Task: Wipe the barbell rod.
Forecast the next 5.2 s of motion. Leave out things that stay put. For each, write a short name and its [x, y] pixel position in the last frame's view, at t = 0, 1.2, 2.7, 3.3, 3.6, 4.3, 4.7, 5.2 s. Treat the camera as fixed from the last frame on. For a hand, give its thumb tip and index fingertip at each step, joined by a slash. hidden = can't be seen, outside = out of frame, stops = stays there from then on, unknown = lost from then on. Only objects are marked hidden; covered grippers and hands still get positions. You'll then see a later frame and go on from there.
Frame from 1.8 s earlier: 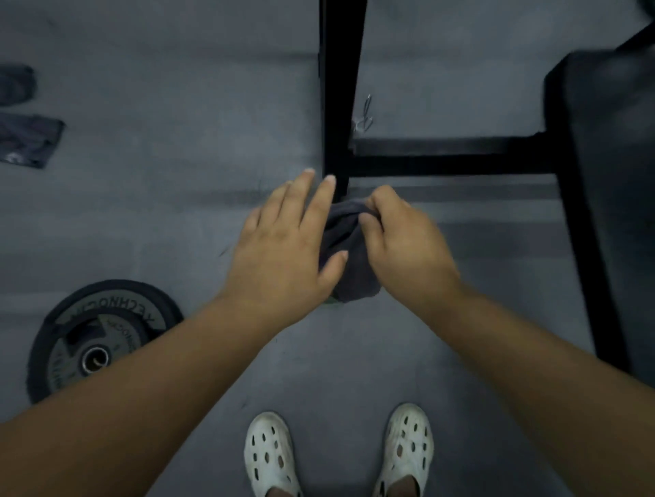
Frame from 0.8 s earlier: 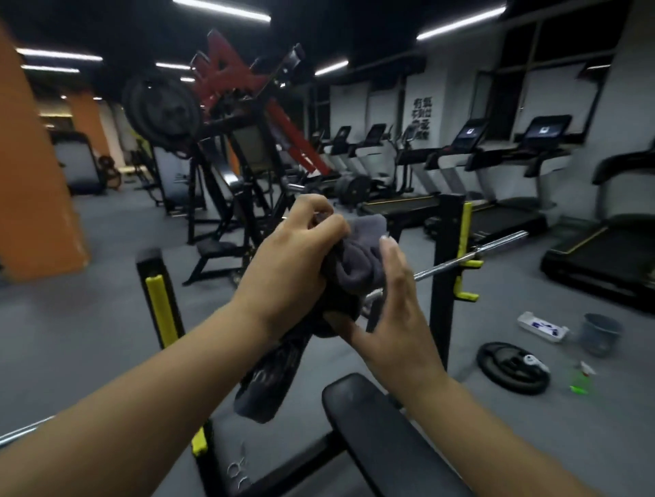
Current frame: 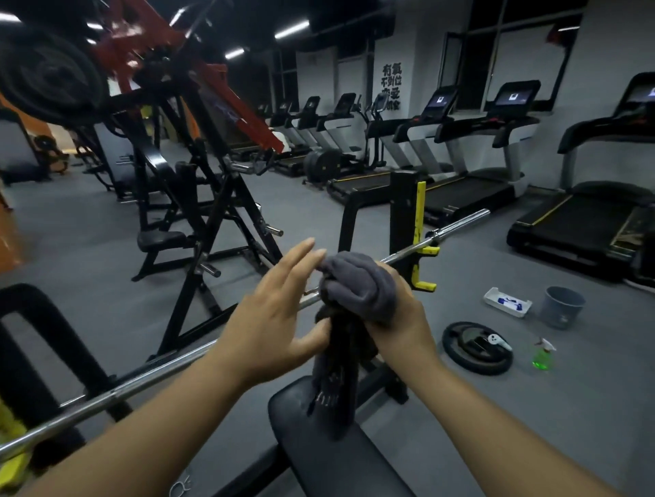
dark gray towel: [350, 313] [401, 256] [419, 252] [408, 251] [419, 250] [414, 255] [405, 261] [415, 258]
left hand: [328, 322]/[323, 249] [371, 246]/[368, 216] [404, 259]/[384, 241] [399, 260]/[380, 244] [405, 260]/[384, 246] [398, 272]/[378, 260] [389, 280]/[375, 262] [388, 286]/[374, 263]
right hand: [362, 314]/[361, 277] [410, 247]/[414, 243] [418, 247]/[416, 238] [406, 248]/[404, 245] [419, 241]/[416, 238] [416, 253]/[405, 244] [410, 258]/[398, 246] [420, 254]/[408, 240]

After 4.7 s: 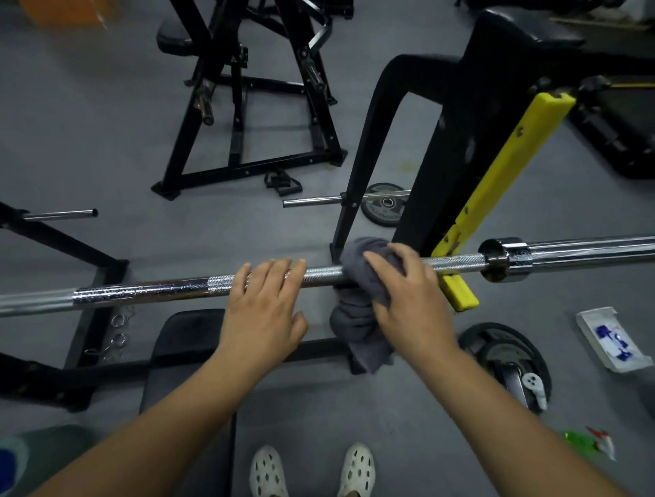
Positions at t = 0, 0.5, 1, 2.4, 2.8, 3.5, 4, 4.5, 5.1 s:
dark gray towel: [361, 297] [397, 296] [399, 296] [331, 295] [325, 292] [346, 301] [379, 305] [378, 298] [377, 287]
left hand: [297, 317]/[295, 264] [288, 327]/[289, 265] [283, 329]/[288, 269] [267, 349]/[272, 287] [256, 343]/[253, 285] [253, 352]/[251, 289] [258, 347]/[252, 285] [258, 354]/[251, 287] [266, 337]/[257, 275]
right hand: [380, 293]/[370, 254] [416, 292]/[411, 247] [413, 288]/[418, 250] [337, 262]/[343, 245] [330, 298]/[331, 261] [367, 293]/[352, 261] [404, 278]/[392, 258] [393, 297]/[391, 260] [393, 282]/[383, 252]

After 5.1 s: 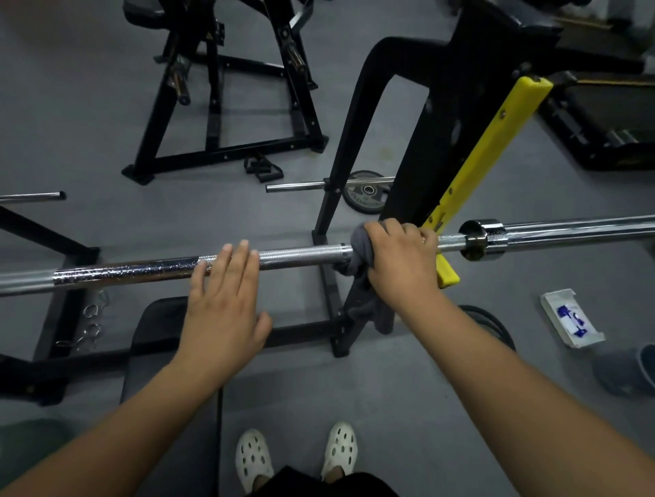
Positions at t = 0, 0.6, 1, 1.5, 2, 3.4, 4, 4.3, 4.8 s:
dark gray towel: [364, 266] [365, 281] [307, 255] [330, 276] [323, 283] [212, 266] [176, 291] [130, 290] [101, 298]
left hand: [257, 316]/[248, 255] [282, 302]/[272, 243] [281, 301]/[270, 244] [270, 300]/[262, 243] [241, 317]/[235, 255] [125, 320]/[114, 259] [79, 315]/[80, 261] [76, 316]/[71, 260] [55, 316]/[49, 257]
right hand: [380, 262]/[371, 232] [382, 267]/[370, 238] [316, 286]/[304, 242] [351, 281]/[348, 237] [340, 289]/[337, 238] [191, 287]/[182, 250] [195, 296]/[182, 252] [136, 297]/[114, 253] [123, 303]/[103, 263]

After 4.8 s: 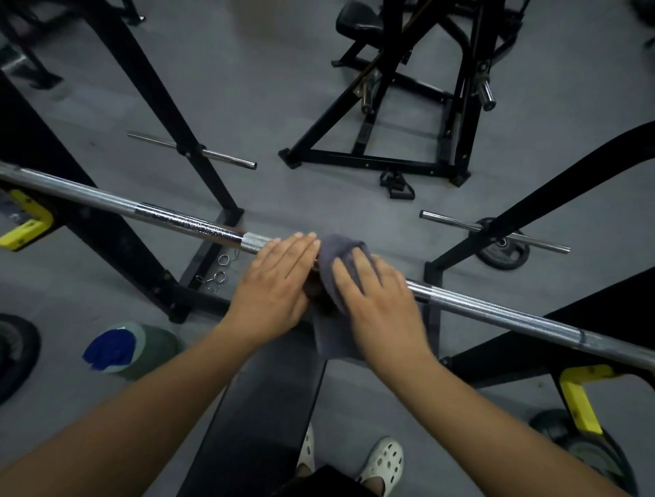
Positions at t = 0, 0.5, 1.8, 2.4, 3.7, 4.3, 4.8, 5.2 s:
dark gray towel: [336, 289] [352, 295] [306, 296] [350, 300] [378, 298] [362, 288] [342, 275] [334, 301]
left hand: [294, 288]/[309, 239] [284, 292]/[297, 237] [270, 291]/[279, 238] [264, 308]/[274, 247] [327, 310]/[357, 252] [325, 288]/[337, 250] [325, 283]/[342, 224] [244, 281]/[234, 238]
right hand: [351, 300]/[348, 259] [378, 323]/[363, 278] [306, 281]/[316, 243] [373, 303]/[374, 259] [384, 338]/[397, 263] [372, 324]/[395, 257] [318, 298]/[358, 241] [343, 290]/[344, 238]

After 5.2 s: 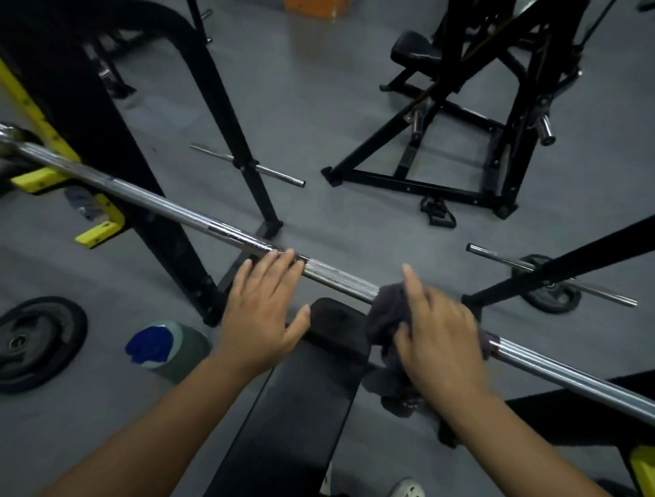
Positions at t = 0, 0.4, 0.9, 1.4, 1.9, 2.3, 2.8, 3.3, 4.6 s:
dark gray towel: [392, 338] [379, 319] [341, 307] [304, 291] [257, 274] [248, 272] [239, 266] [264, 279] [232, 271]
left hand: [304, 306]/[297, 263] [274, 306]/[268, 245] [285, 313]/[278, 250] [274, 295]/[268, 241] [178, 265]/[169, 199] [182, 261]/[169, 200] [180, 257]/[169, 202] [178, 241]/[190, 202] [178, 246]/[189, 200]
right hand: [402, 328]/[409, 275] [393, 342]/[410, 293] [382, 333]/[349, 278] [311, 281]/[298, 230] [260, 264]/[253, 214] [273, 266]/[267, 222] [254, 247]/[243, 229] [262, 261]/[271, 242] [230, 246]/[214, 204]

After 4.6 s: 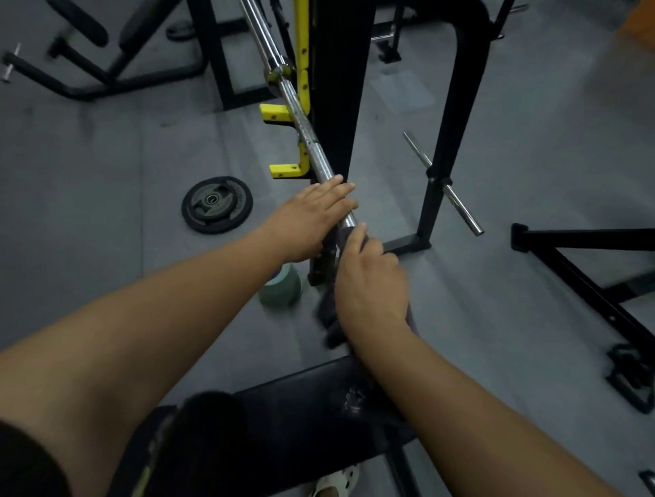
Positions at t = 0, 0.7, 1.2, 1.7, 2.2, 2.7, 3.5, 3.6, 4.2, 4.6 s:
dark gray towel: [338, 287] [341, 231] [341, 202] [322, 195] [317, 195] [302, 182] [292, 134] [297, 148] [301, 126] [293, 141]
left hand: [317, 228]/[354, 196] [315, 214]/[356, 198] [281, 147]/[319, 129] [281, 158]/[318, 135] [279, 156]/[319, 124] [279, 147]/[315, 122] [264, 128]/[296, 109] [263, 130]/[295, 110] [259, 130]/[291, 105] [266, 130]/[295, 107]
right hand: [353, 264]/[369, 218] [350, 242]/[365, 200] [315, 169]/[331, 150] [319, 175]/[331, 164] [317, 194]/[342, 187] [314, 191]/[345, 171] [295, 144]/[314, 122] [302, 161]/[323, 144] [285, 126]/[306, 117] [301, 136]/[321, 137]

